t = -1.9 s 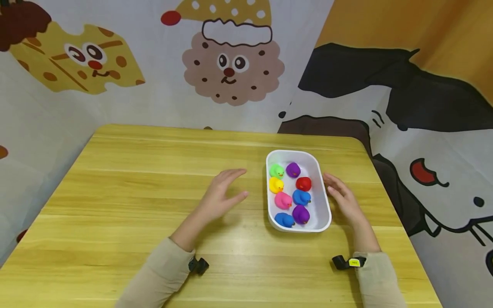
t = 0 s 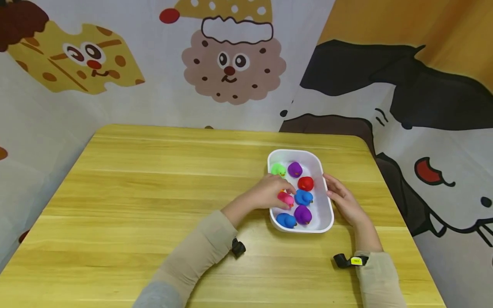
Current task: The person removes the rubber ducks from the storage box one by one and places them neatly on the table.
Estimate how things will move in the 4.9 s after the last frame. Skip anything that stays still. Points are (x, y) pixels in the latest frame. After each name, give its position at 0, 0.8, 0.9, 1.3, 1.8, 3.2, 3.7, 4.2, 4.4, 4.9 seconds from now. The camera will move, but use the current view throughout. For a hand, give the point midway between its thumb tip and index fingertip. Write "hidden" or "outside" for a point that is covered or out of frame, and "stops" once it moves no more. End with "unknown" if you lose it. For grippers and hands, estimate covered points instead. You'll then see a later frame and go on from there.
pink rubber duck: (286, 199) (287, 200) (287, 200) (288, 199) (290, 192) (259, 170) (250, 168) (247, 172) stops
left hand: (294, 202) (293, 203) (293, 203) (295, 201) (298, 195) (266, 172) (257, 169) (252, 171) (251, 172) (249, 174)

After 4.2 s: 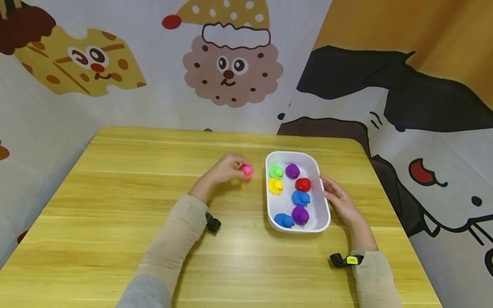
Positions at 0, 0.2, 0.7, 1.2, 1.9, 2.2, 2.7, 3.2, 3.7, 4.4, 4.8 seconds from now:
blue rubber duck: (284, 221) (284, 221) (284, 221) (284, 221) (284, 221) (284, 221) (284, 221) (285, 220) (285, 219) (285, 207) (276, 195)
left hand: (251, 171) (249, 172) (248, 174) (250, 169) (283, 192) (291, 205) (294, 217) (292, 222) (291, 222) (291, 209) (282, 198)

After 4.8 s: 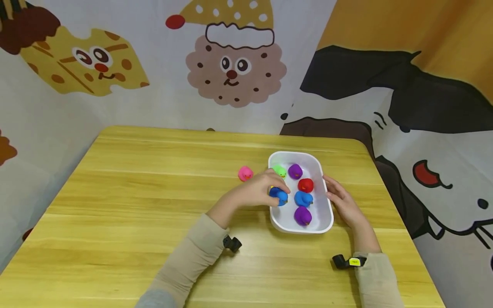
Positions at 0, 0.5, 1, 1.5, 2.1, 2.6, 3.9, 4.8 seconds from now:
blue rubber duck: (279, 196) (259, 182) (244, 175) (232, 172) (229, 173) (229, 174) hidden (229, 173)
left hand: (285, 199) (265, 185) (249, 176) (236, 172) (233, 172) (233, 174) (265, 175) (311, 212)

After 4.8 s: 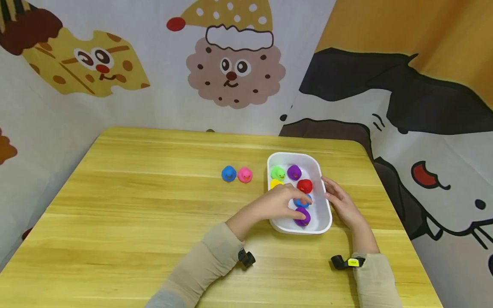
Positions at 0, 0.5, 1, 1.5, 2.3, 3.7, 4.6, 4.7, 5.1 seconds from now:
purple rubber duck: (302, 217) (302, 217) (303, 217) (305, 215) (303, 201) (251, 176) (221, 170) (219, 170) (216, 170)
left hand: (310, 212) (310, 219) (309, 221) (311, 217) (309, 204) (255, 178) (224, 170) (222, 169) (219, 170)

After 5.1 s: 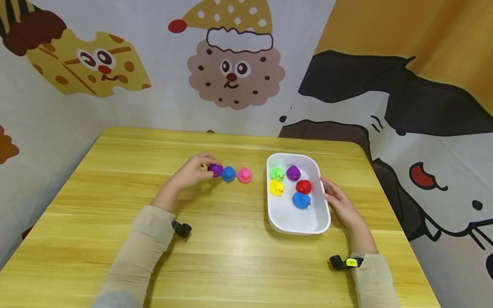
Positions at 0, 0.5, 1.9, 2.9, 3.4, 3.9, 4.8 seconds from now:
left hand: (219, 170) (216, 171) (240, 165) (304, 194) (313, 200) stops

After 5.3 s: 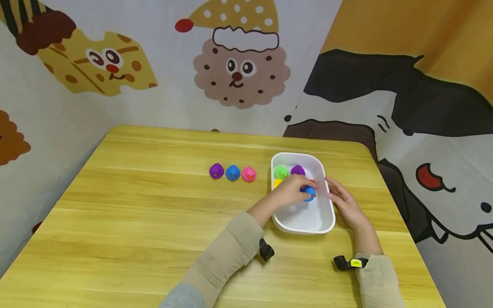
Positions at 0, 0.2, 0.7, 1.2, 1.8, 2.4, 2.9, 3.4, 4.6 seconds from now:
blue rubber duck: (308, 192) (306, 190) (296, 183) (280, 177) (255, 171) (225, 165) (210, 165) (203, 167) (200, 171)
left hand: (316, 192) (315, 189) (304, 184) (286, 179) (259, 172) (227, 165) (211, 165) (204, 166) (202, 169)

